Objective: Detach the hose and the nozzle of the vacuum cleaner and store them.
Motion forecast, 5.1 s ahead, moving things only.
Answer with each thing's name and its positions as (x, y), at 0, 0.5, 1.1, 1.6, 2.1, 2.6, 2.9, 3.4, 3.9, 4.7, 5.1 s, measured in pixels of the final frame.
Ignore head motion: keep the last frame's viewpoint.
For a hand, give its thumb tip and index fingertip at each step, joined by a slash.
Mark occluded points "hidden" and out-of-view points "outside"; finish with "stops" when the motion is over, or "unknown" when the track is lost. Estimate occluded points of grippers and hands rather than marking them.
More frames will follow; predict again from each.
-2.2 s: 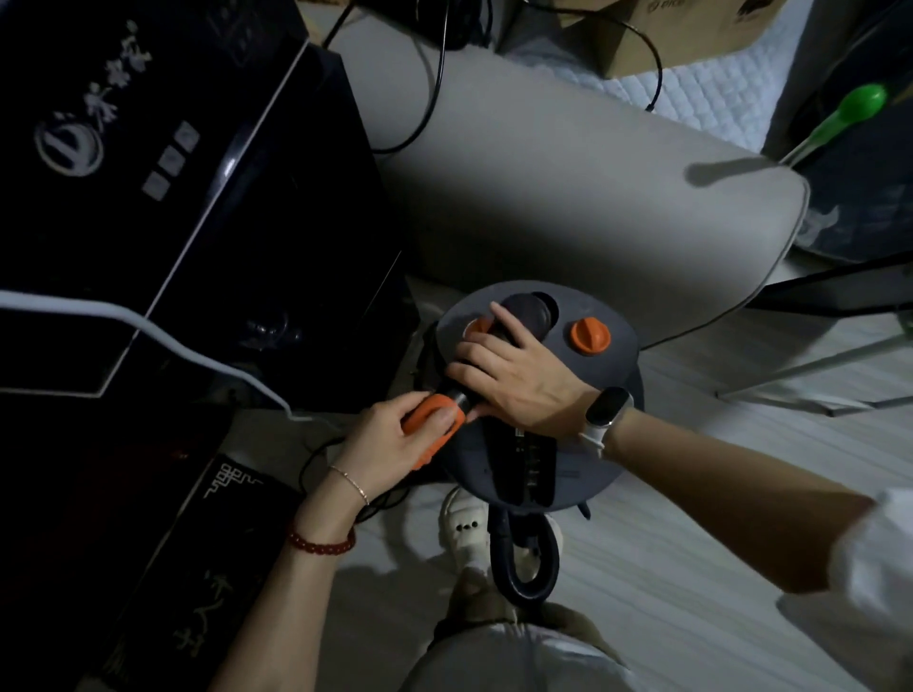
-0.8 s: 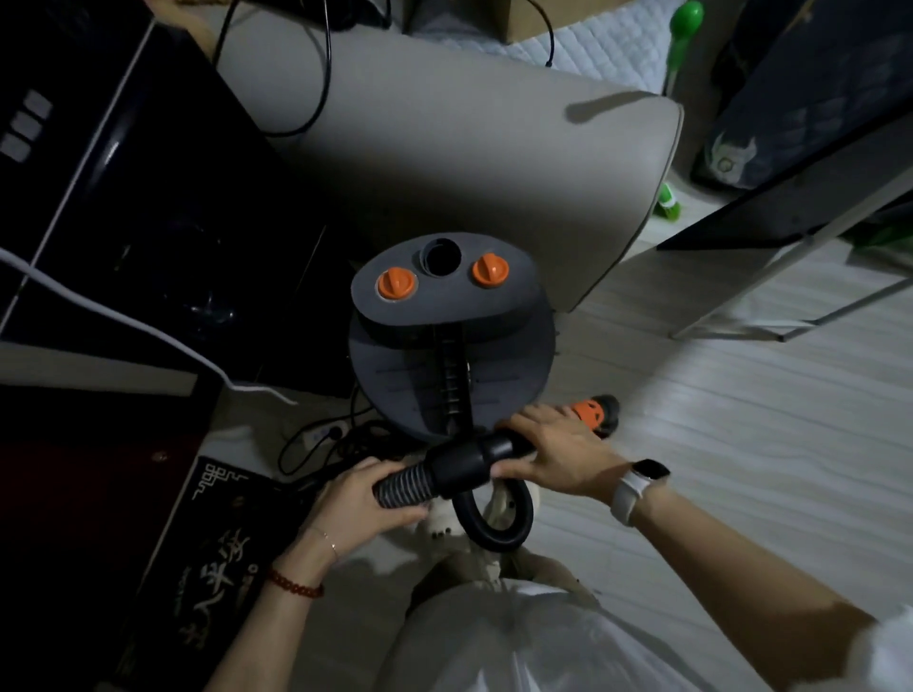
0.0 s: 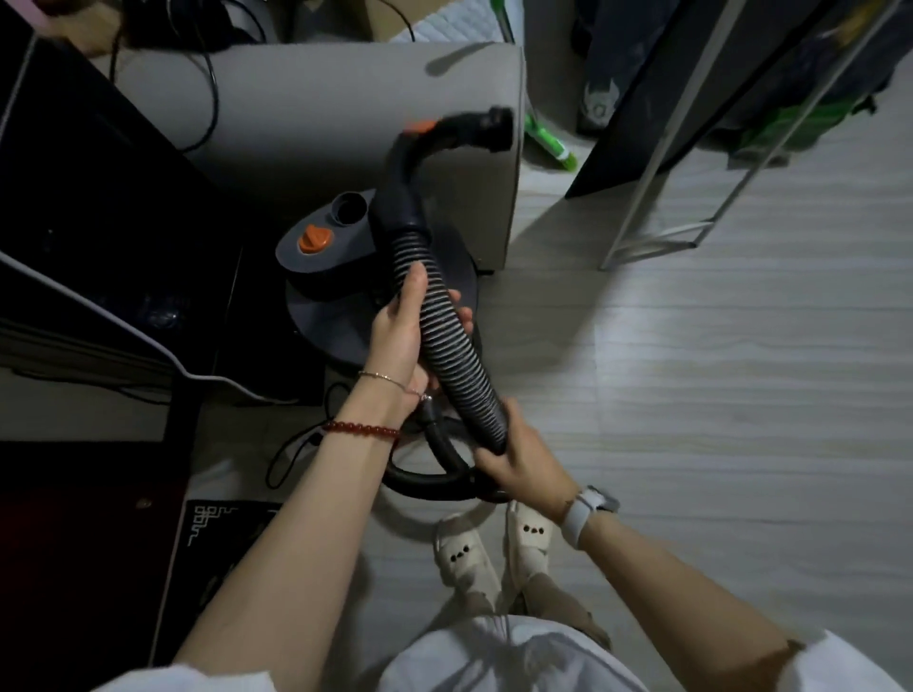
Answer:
black ribbed vacuum hose with handle: (449, 350) (524, 313) (454, 325) (379, 290) (358, 266) (427, 182) (474, 183) (527, 238) (571, 285) (527, 350) (477, 347)
left hand: (422, 268)/(450, 289) (511, 237)/(521, 235) (483, 353)/(460, 282) (229, 309)/(264, 325) (241, 181)/(235, 210) (369, 112)/(322, 140) (427, 116)/(406, 133) (485, 219)/(481, 219) (433, 342)/(393, 315) (420, 369)/(398, 341) (430, 443)/(435, 432)
right hand: (463, 443)/(480, 400) (565, 381)/(578, 333) (510, 335)/(500, 254) (412, 275)/(423, 239) (367, 266)/(364, 204) (446, 176)/(450, 153) (491, 162)/(495, 147) (556, 220)/(563, 213) (592, 306)/(608, 292) (522, 403)/(529, 390) (426, 386)/(444, 394)

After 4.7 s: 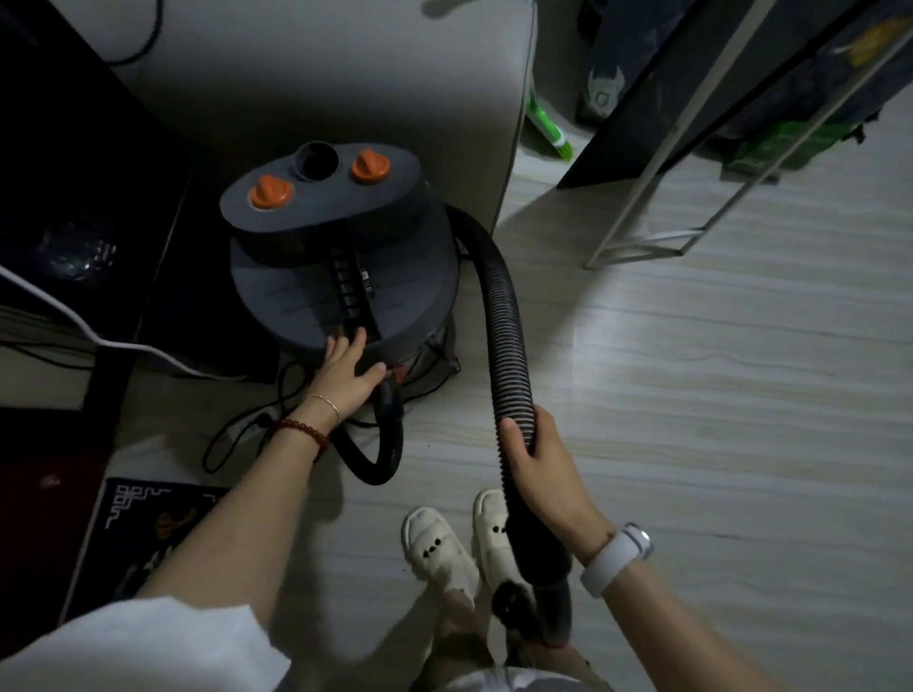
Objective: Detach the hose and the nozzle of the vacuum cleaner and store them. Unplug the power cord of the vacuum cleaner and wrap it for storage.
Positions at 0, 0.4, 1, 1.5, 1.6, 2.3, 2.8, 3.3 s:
black ribbed vacuum hose with handle: (508, 350) (453, 340) (378, 383) (458, 348) (471, 336) (503, 327) stops
left hand: (385, 361)/(362, 326) (388, 454)/(396, 441) (304, 419)/(296, 378) (325, 406)/(312, 382) (351, 402)/(341, 374) (393, 422)/(377, 386) (164, 538)/(166, 525) (181, 502)/(183, 494)
right hand: (502, 415)/(510, 399) (390, 386)/(410, 395) (376, 377)/(362, 350) (403, 368)/(372, 351) (402, 368)/(372, 352) (424, 383)/(418, 360) (262, 493)/(250, 461) (251, 464)/(246, 447)

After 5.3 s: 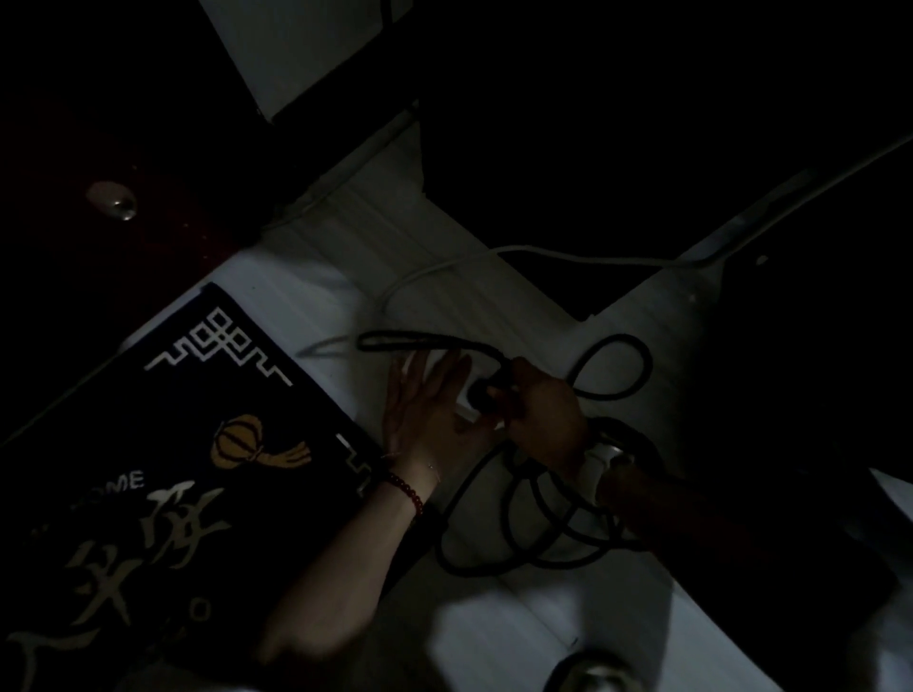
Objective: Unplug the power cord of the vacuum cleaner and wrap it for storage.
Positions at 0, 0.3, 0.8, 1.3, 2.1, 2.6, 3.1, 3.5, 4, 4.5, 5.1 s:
black power cord with plug: (549, 478) (561, 469) (709, 569) hidden hidden hidden hidden hidden hidden hidden hidden
left hand: (502, 405)/(473, 362) (488, 420)/(459, 372) (309, 411)/(384, 378) unknown
right hand: (493, 384)/(502, 376) (518, 336)/(537, 344) (665, 620)/(632, 573) unknown

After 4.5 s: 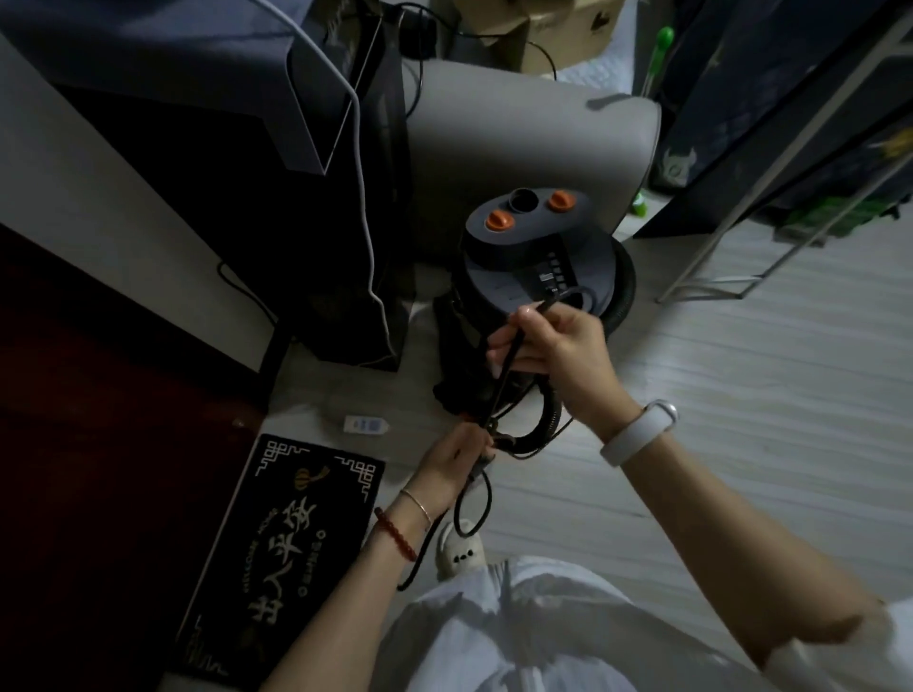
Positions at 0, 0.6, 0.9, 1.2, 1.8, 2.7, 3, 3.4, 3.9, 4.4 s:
black power cord with plug: (499, 388) (500, 336) (418, 350) (435, 311) (445, 223) (545, 228) (570, 287) (595, 310) (601, 363) (539, 415)
left hand: (476, 433)/(490, 451) (456, 341)/(464, 378) (375, 291)/(400, 315) (441, 259)/(460, 283) (452, 190)/(456, 204) (513, 151)/(504, 161) (541, 175)/(538, 179) (605, 206)/(603, 210) (642, 332)/(634, 336) (565, 328)/(560, 336)
right hand: (520, 309)/(509, 323) (582, 320)/(567, 313) (615, 319)/(617, 327) (527, 313)/(539, 238) (641, 130)/(627, 142) (655, 196)/(644, 200) (648, 235)/(642, 241) (650, 253)/(652, 257) (660, 302)/(659, 299) (629, 302)/(629, 302)

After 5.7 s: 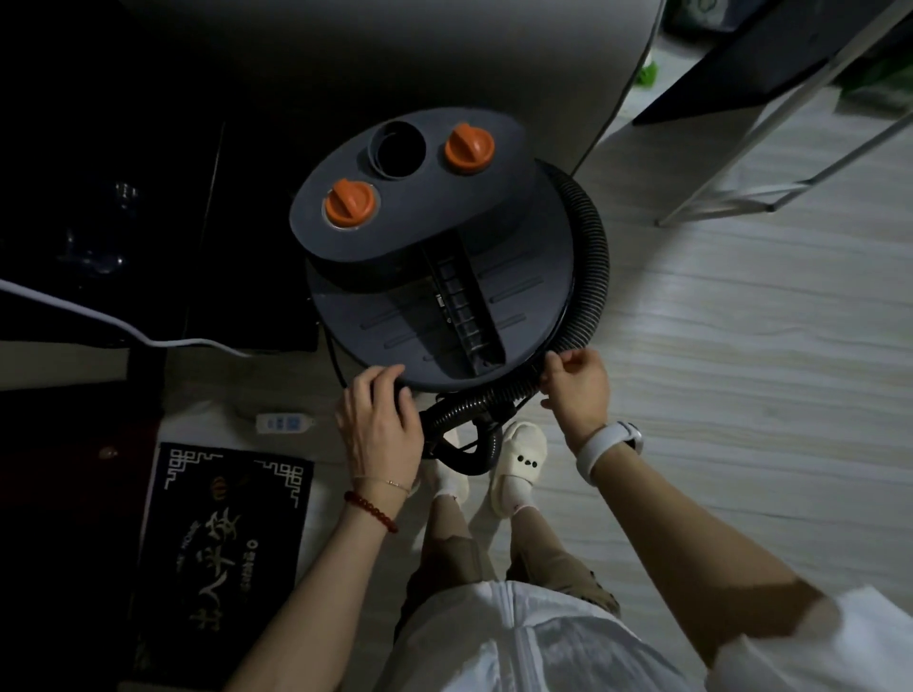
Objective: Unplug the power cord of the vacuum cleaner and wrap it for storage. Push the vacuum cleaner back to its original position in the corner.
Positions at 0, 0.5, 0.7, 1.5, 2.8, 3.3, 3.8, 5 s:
grey canister vacuum cleaner with orange knobs: (435, 254) (436, 251) (432, 247) (628, 366) outside outside outside outside
black power cord with plug: (478, 397) (382, 420) stops
left hand: (406, 390)/(404, 373) (377, 247)/(331, 195) (381, 250)/(333, 189) (601, 349)/(591, 274) outside outside outside outside
right hand: (551, 349)/(551, 357) (428, 284)/(464, 241) (428, 276)/(464, 241) (639, 403)/(659, 397) outside outside outside outside

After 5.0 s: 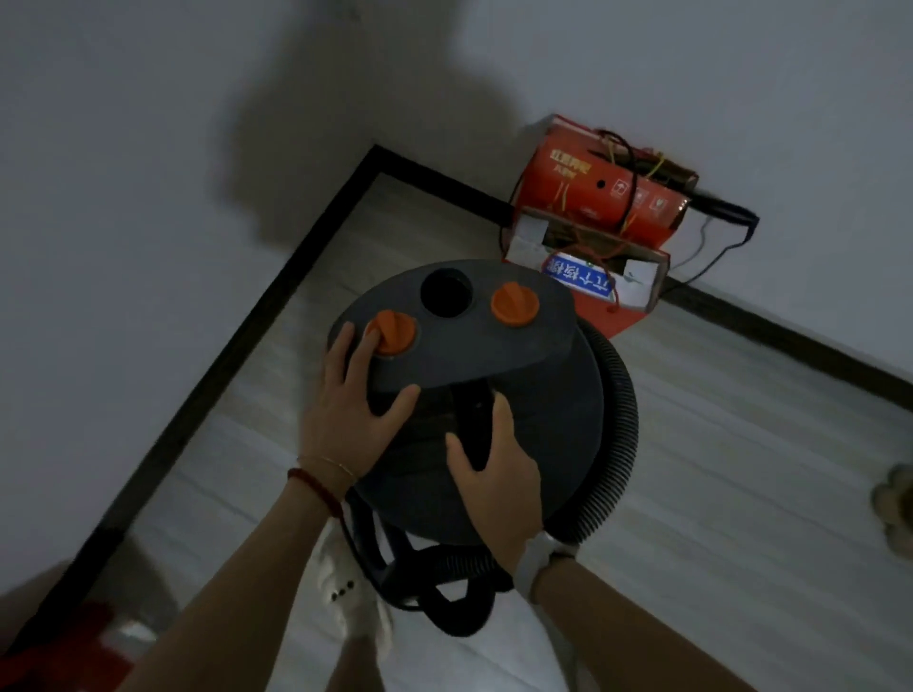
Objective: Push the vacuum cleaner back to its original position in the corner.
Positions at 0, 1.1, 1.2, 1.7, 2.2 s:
grey canister vacuum cleaner with orange knobs: (468, 397) (304, 299) (315, 275) (300, 155) (329, 80)
left hand: (415, 386)/(373, 322) (242, 276)/(217, 237) (252, 256)/(227, 220) (262, 133)/(238, 103) (297, 48)/outside
right hand: (448, 428)/(494, 377) (260, 319)/(326, 309) (283, 300)/(338, 275) (269, 155)/(323, 149) (293, 65)/(339, 74)

